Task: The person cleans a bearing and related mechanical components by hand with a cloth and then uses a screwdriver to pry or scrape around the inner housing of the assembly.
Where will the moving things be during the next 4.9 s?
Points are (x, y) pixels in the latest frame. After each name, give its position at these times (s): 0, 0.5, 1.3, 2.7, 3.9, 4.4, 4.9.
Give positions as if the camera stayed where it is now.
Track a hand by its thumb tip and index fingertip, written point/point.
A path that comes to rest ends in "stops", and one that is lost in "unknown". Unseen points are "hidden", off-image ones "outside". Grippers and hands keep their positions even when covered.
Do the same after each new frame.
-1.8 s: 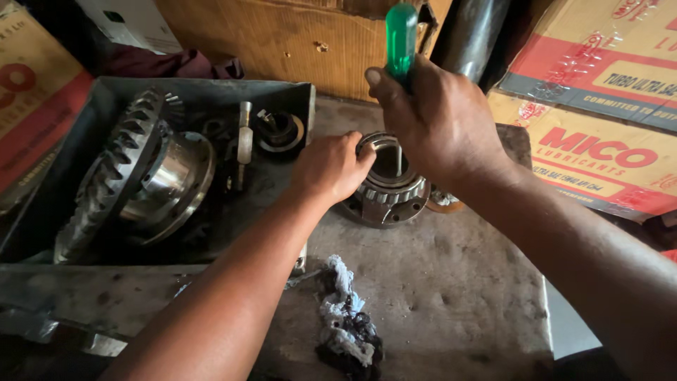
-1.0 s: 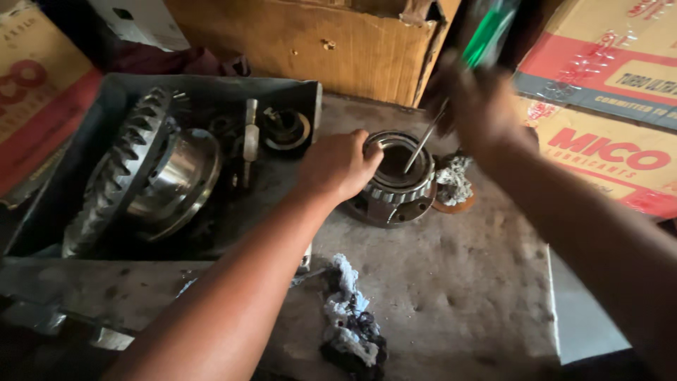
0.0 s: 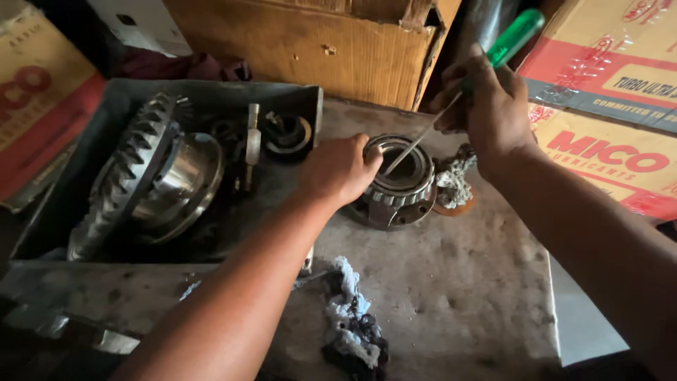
green-handled screwdriver: (465, 90) (436, 114) (448, 94) (395, 134) (380, 142) (399, 114) (417, 110)
steel housing with roller bearing: (397, 183) (396, 182) (394, 182) (392, 188) (386, 196) (392, 187) (398, 186)
left hand: (379, 150)/(360, 151) (379, 149)/(360, 150) (378, 147)/(361, 150) (385, 161)/(358, 153) (375, 162)/(358, 168) (395, 147)/(382, 131) (412, 158)/(404, 155)
right hand: (481, 49)/(456, 77) (433, 94)/(414, 116) (452, 58)/(424, 85) (377, 123)/(388, 143) (357, 139)/(377, 127) (388, 119)/(404, 129) (411, 73)/(420, 75)

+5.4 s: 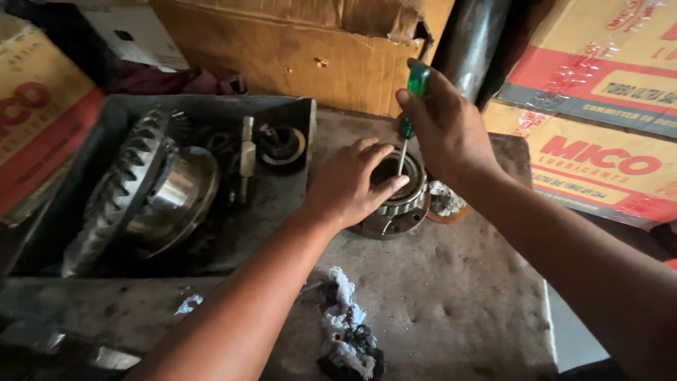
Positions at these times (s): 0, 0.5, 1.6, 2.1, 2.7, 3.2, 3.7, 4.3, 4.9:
green-handled screwdriver: (408, 122) (400, 130) (431, 86) (436, 89) (437, 84) (413, 100) (472, 172) (441, 218) (441, 218)
small greasy grey rag: (446, 199) (446, 199) (446, 199) (446, 199) (446, 199) (446, 199) (446, 199) (438, 190) (391, 156)
left hand: (405, 180)/(387, 145) (381, 170)/(383, 149) (363, 160)/(365, 145) (365, 159)/(364, 143) (364, 157)/(363, 145) (362, 155)/(364, 144) (361, 156)/(364, 145) (363, 158)/(365, 145) (362, 159)/(357, 153)
right hand: (399, 93)/(409, 70) (400, 104)/(405, 81) (419, 98)/(433, 84) (409, 113)/(414, 130) (415, 111)/(434, 133) (402, 116)/(428, 140) (460, 175)/(479, 191) (433, 190)/(433, 174) (390, 158)/(397, 144)

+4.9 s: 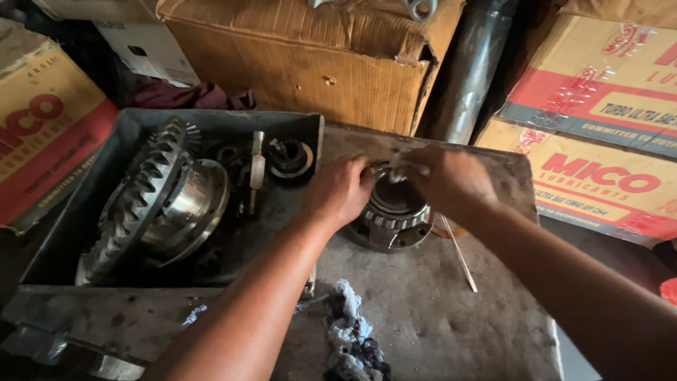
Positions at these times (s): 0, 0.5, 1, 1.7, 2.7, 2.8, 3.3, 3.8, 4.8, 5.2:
small greasy grey rag: (405, 169) (395, 161) (418, 168) (408, 139) (412, 154) (404, 172) (426, 172) (440, 148) (432, 153) (425, 148)
steel housing with roller bearing: (395, 206) (397, 210) (394, 208) (401, 218) (401, 218) (399, 216) (397, 220) (394, 218) (393, 200) (396, 195)
left hand: (371, 172)/(366, 166) (375, 170)/(372, 168) (372, 171)/(374, 164) (404, 155)/(396, 150) (399, 157)/(396, 150) (391, 173)/(382, 153) (379, 180)/(375, 181) (377, 174)/(374, 174) (372, 166)/(368, 163) (381, 165)/(368, 161)
right hand: (399, 171)/(405, 158) (388, 163)/(396, 151) (408, 167)/(422, 175) (414, 131)/(410, 133) (423, 134)/(423, 142) (409, 162)/(412, 161) (416, 173)/(435, 166) (443, 146)/(447, 141) (425, 160)/(433, 165) (419, 156)/(424, 159)

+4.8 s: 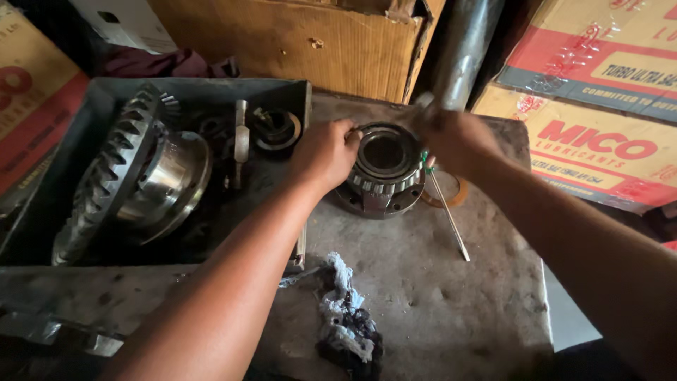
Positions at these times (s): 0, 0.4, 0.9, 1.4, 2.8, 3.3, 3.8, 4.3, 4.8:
small greasy grey rag: (423, 114) (412, 112) (415, 124) (387, 123) (419, 177) (372, 155) (386, 161) (365, 129) (364, 139)
right hand: (416, 127)/(425, 133) (410, 122)/(415, 126) (407, 126)/(410, 118) (397, 128)/(393, 117) (397, 172)/(404, 162) (369, 161)/(374, 159) (391, 176)/(390, 165) (379, 146)/(376, 141) (373, 151)/(364, 129)

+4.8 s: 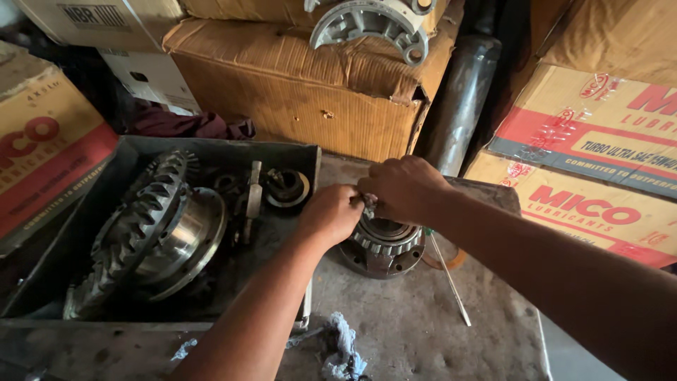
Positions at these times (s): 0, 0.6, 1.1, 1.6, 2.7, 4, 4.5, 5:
small greasy grey rag: (369, 202) (393, 203) (389, 218) (413, 237) (425, 260) (427, 262) (427, 248) (424, 228)
left hand: (365, 199)/(360, 201) (365, 202)/(367, 193) (362, 200)/(364, 187) (359, 197)/(364, 187) (372, 202)/(361, 190) stops
right hand: (377, 214)/(369, 193) (393, 219)/(390, 198) (384, 232)/(396, 221) (421, 244)/(400, 219) (418, 248)/(418, 252) (426, 242)/(423, 252) (425, 226)/(427, 241) (422, 205)/(422, 215)

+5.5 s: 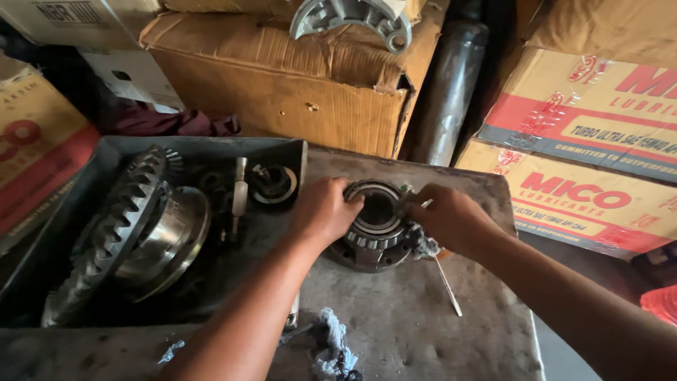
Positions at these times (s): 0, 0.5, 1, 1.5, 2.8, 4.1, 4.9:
small greasy grey rag: (417, 224) (405, 194) (426, 229) (418, 214) (422, 232) (441, 155) (396, 164)
steel housing with roller bearing: (374, 224) (380, 225) (379, 224) (377, 231) (374, 237) stops
left hand: (365, 199)/(350, 190) (364, 188)/(341, 192) (357, 187)/(343, 194) (360, 190)/(342, 199) (357, 193)/(347, 194) (431, 202)/(444, 210) (411, 191)/(399, 185)
right hand: (408, 208)/(421, 207) (408, 192)/(416, 189) (424, 203)/(421, 215) (411, 201)/(421, 208) (414, 202)/(424, 213) (459, 133)/(434, 140) (413, 170)/(404, 159)

